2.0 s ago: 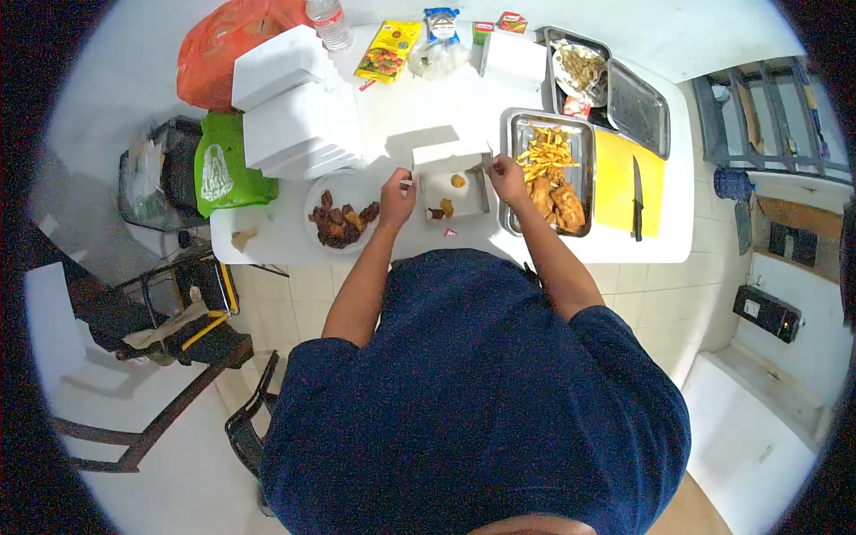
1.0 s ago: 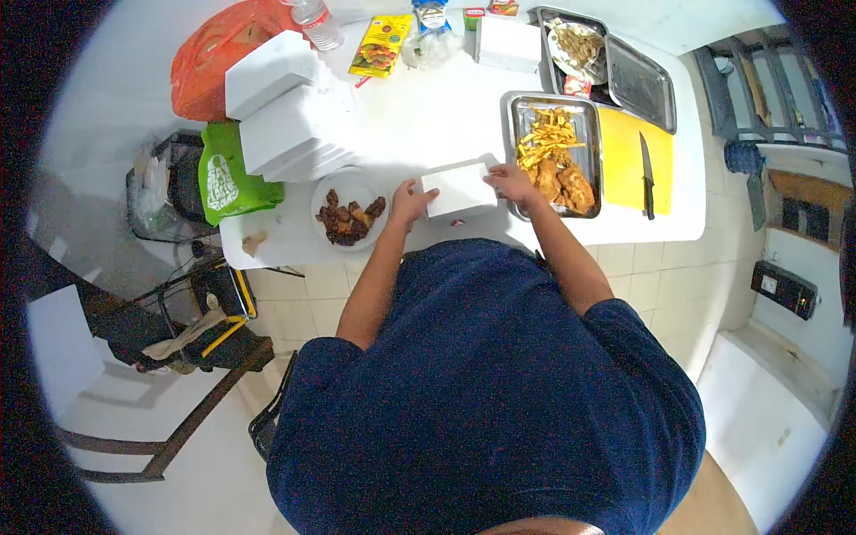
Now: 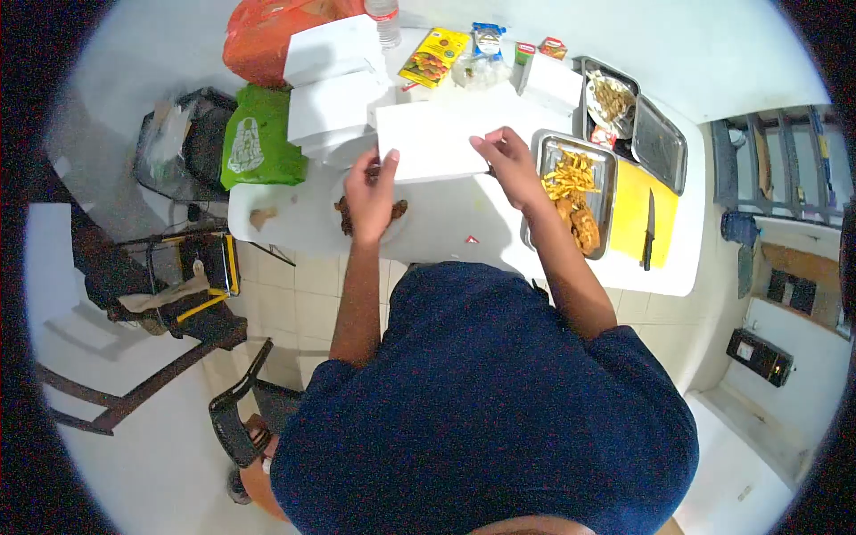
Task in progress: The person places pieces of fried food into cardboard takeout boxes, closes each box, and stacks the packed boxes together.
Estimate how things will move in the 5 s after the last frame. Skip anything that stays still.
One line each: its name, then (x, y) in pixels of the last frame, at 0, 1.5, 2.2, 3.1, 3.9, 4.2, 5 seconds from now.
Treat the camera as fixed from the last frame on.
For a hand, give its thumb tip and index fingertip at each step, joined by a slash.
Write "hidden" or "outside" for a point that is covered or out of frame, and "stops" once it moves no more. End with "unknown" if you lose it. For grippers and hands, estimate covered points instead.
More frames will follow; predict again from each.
white cardboard takeout box: (432, 139) (494, 174) (498, 173) (549, 77) (558, 72) (559, 74) (554, 80)
white cardboard takeout box: (329, 108) hidden hidden (533, 108) (548, 100) (545, 105) (529, 127)
left hand: (397, 155)/(387, 148) (468, 177)/(464, 159) (481, 172)/(473, 154) (533, 74)/(522, 58) (548, 68)/(519, 51) (543, 78)/(528, 63) (518, 111)/(512, 95)
right hand: (476, 141)/(486, 149) (515, 190)/(523, 194) (517, 187)/(523, 196) (576, 90)/(581, 92) (587, 83)/(590, 92) (583, 89)/(590, 98) (548, 131)/(566, 132)

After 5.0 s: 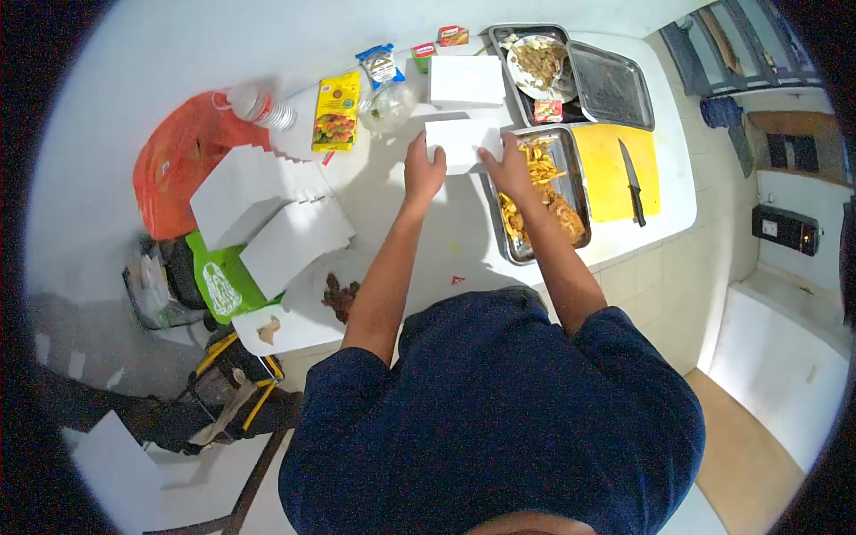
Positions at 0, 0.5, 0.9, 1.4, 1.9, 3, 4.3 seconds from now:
white cardboard takeout box: (463, 144) (437, 246) (457, 245) (451, 242) (443, 242) (432, 230) (439, 225)
left hand: (440, 148)/(426, 130) (431, 266)/(404, 240) (439, 273)/(437, 224) (445, 272)/(437, 218) (441, 249)/(436, 221) (367, 203)/(385, 199) (431, 254)/(407, 237)
right hand: (481, 151)/(502, 139) (457, 259)/(472, 229) (464, 282)/(464, 267) (463, 296)/(449, 268) (461, 293)/(451, 265) (478, 262)/(478, 236) (483, 250)/(479, 227)

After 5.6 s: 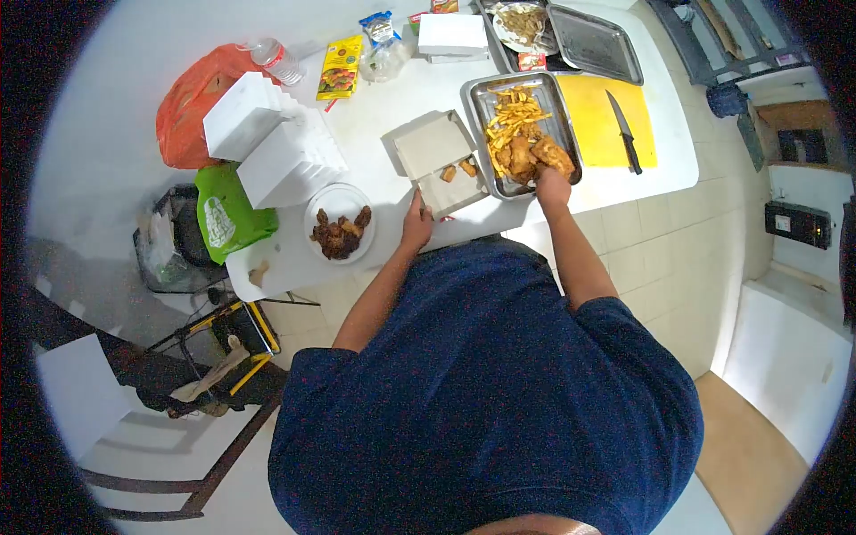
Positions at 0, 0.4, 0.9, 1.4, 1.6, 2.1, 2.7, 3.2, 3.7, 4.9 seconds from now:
white cardboard takeout box: (440, 165) (439, 166) (439, 165) (440, 167) (441, 165) (445, 166) (444, 173) (445, 174) (406, 148) (270, 160)
white cardboard takeout box: (277, 165) (277, 165) (277, 165) (277, 165) (277, 165) (277, 165) (277, 165) (277, 165) (277, 165) (304, 183)
small piece of fried chicken: hidden (537, 170) (446, 183) (410, 189) (410, 189) (410, 189) hidden hidden hidden hidden
left hand: (429, 209)/(416, 190) (428, 209)/(416, 191) (429, 209)/(416, 192) (412, 178)/(392, 167) (411, 167)/(404, 152) (404, 174)/(407, 152) (424, 185)/(408, 163) (424, 187)/(411, 174) (384, 173)/(369, 157) (253, 186)/(236, 182)
right hand: (541, 178)/(539, 176) (537, 179)/(539, 173) (459, 185)/(462, 182) (474, 138)/(480, 132) (469, 140)/(473, 135) (478, 151)/(477, 144) (470, 180)/(480, 168) (468, 180)/(478, 176) (436, 151)/(444, 138) (302, 165)/(299, 132)

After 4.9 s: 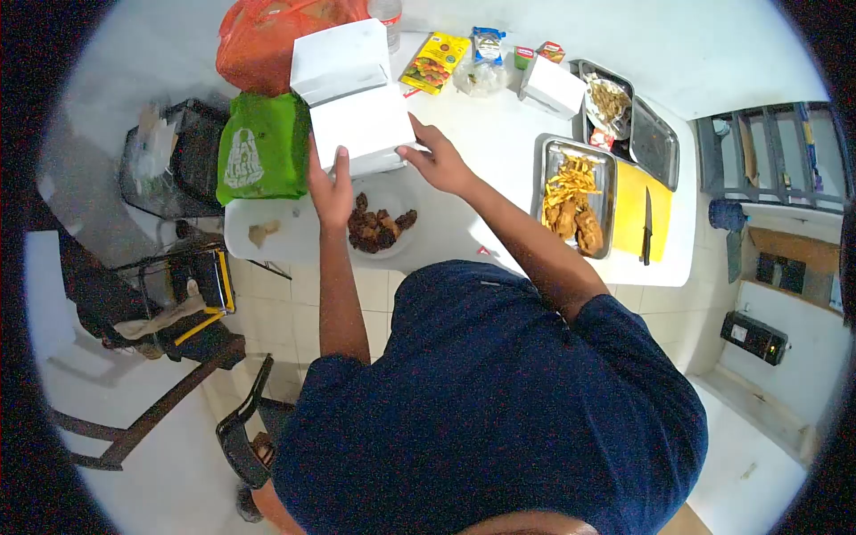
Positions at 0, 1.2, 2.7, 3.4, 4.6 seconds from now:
white cardboard takeout box: (362, 126) (562, 83) stops
white cardboard takeout box: (373, 163) (552, 109) (532, 138) (484, 211) (482, 220)
left hand: (342, 146)/(317, 130) (567, 89)/(543, 63) (534, 139)/(520, 110) (485, 240)/(457, 196) (478, 252)/(475, 204)
right hand: (402, 150)/(411, 114) (585, 104)/(591, 101) (559, 149)/(572, 140) (502, 240)/(516, 213) (501, 240)/(494, 240)

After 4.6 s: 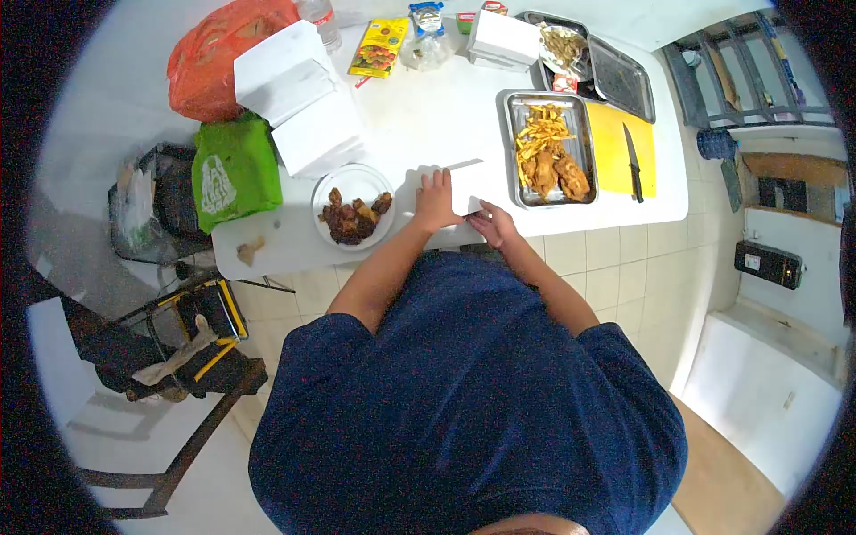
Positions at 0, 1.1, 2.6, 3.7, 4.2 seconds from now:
left hand: (459, 220)/(445, 172) (467, 222)/(449, 174) (458, 189)/(443, 172) (445, 189)/(443, 176) (438, 187)/(429, 186)
right hand: (481, 203)/(475, 205) (483, 201)/(478, 206) (491, 182)/(501, 205) (498, 189)/(490, 180) (488, 186)/(493, 190)

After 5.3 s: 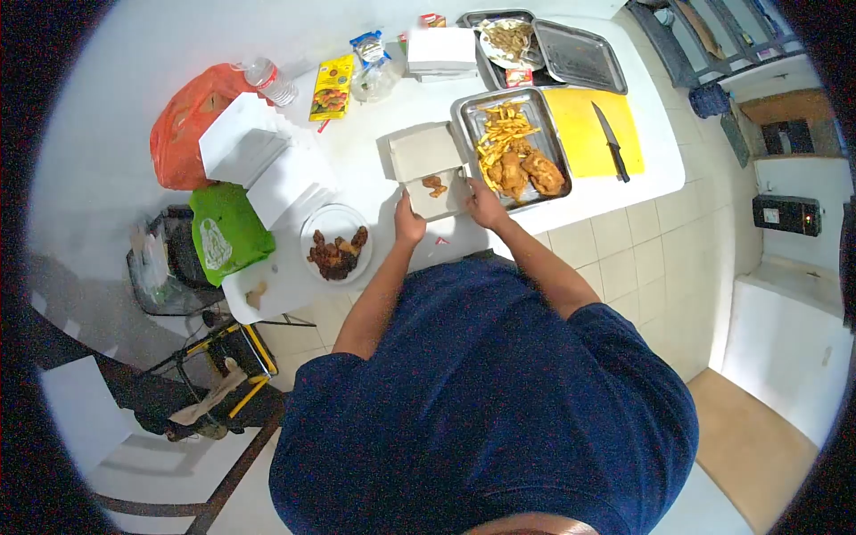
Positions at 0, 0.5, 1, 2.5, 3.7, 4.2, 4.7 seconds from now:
left hand: (416, 213)/(407, 189) (419, 211)/(409, 189) (423, 210)/(415, 188) (423, 222)/(418, 200) (427, 221)/(420, 202) (428, 217)/(417, 200) (413, 175)/(406, 165)
right hand: (468, 198)/(468, 180) (500, 182)/(505, 165) (513, 182)/(518, 167) (525, 147)/(531, 146) (447, 184)/(448, 182) (453, 177)/(453, 177) (470, 157)/(476, 150)

